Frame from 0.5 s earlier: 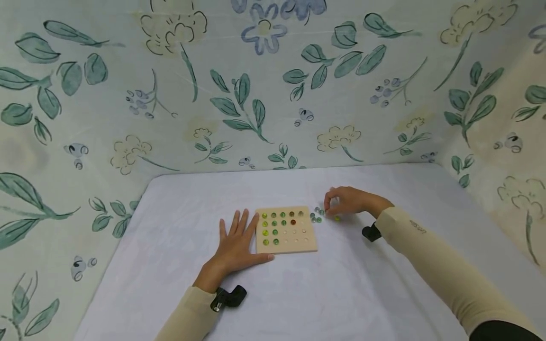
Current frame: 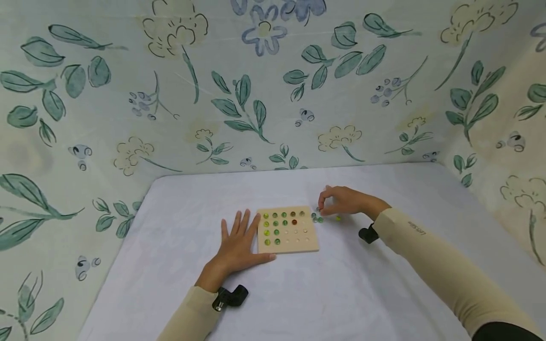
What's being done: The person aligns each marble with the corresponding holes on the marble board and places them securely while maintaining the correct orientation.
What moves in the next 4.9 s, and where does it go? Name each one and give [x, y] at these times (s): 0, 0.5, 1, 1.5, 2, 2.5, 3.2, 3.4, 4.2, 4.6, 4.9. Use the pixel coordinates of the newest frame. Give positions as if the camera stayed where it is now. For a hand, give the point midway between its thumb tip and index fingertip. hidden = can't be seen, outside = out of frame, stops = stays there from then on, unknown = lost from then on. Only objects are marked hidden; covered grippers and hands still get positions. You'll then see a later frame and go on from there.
amber brown marble: [321, 210] [310, 213] [303, 218] [298, 222] [295, 227] [295, 229] stops
right hand: [326, 213] [315, 216] [308, 220] [304, 224] [301, 228] [301, 230] [300, 231] [301, 231] [314, 217] [322, 212] [326, 211]

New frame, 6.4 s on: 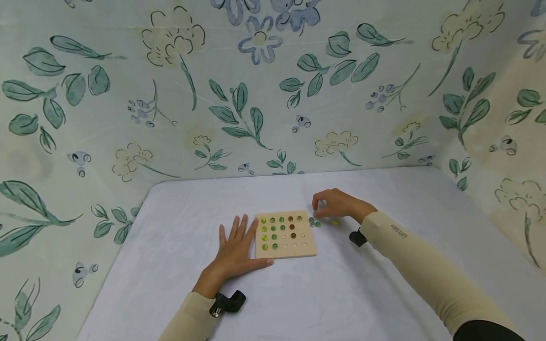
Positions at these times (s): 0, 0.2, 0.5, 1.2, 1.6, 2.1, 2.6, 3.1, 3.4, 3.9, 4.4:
clear grayish marble: [316, 213] [316, 213] [316, 212] [318, 211] [318, 211] [315, 211] [307, 215] [304, 221] [302, 221] stops
right hand: [319, 215] [319, 215] [320, 215] [322, 213] [323, 213] [320, 212] [312, 218] [309, 222] stops

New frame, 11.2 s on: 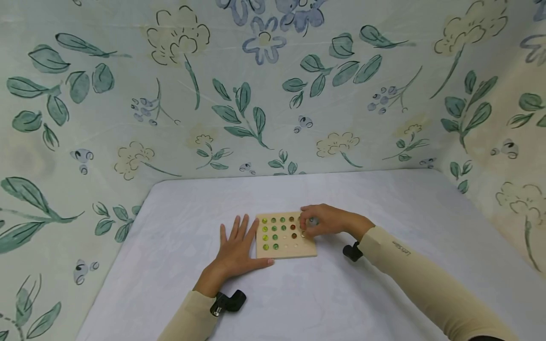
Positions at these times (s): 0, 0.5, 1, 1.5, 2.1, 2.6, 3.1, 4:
right hand: [309, 234] [309, 234] [308, 234] [309, 234] [309, 228] [316, 220] [323, 220] [325, 225]

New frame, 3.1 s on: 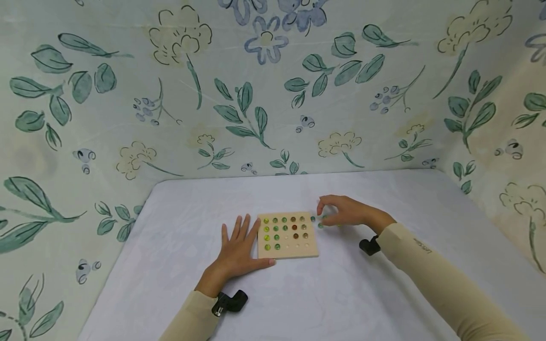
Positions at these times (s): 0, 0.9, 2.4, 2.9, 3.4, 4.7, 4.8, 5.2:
green glass marble: [321, 225] [321, 225] [321, 224] [322, 224] [316, 220] [290, 229] [288, 229] [286, 232]
right hand: [325, 220] [327, 226] [326, 227] [327, 225] [321, 222] [295, 231] stops

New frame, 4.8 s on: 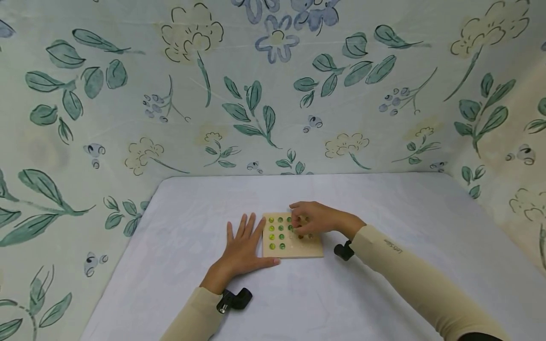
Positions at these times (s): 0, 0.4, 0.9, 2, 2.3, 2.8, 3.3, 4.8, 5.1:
right hand: [300, 231] [300, 234] [298, 235] [299, 231] [308, 222] [323, 219] [333, 214] [335, 221] [336, 222]

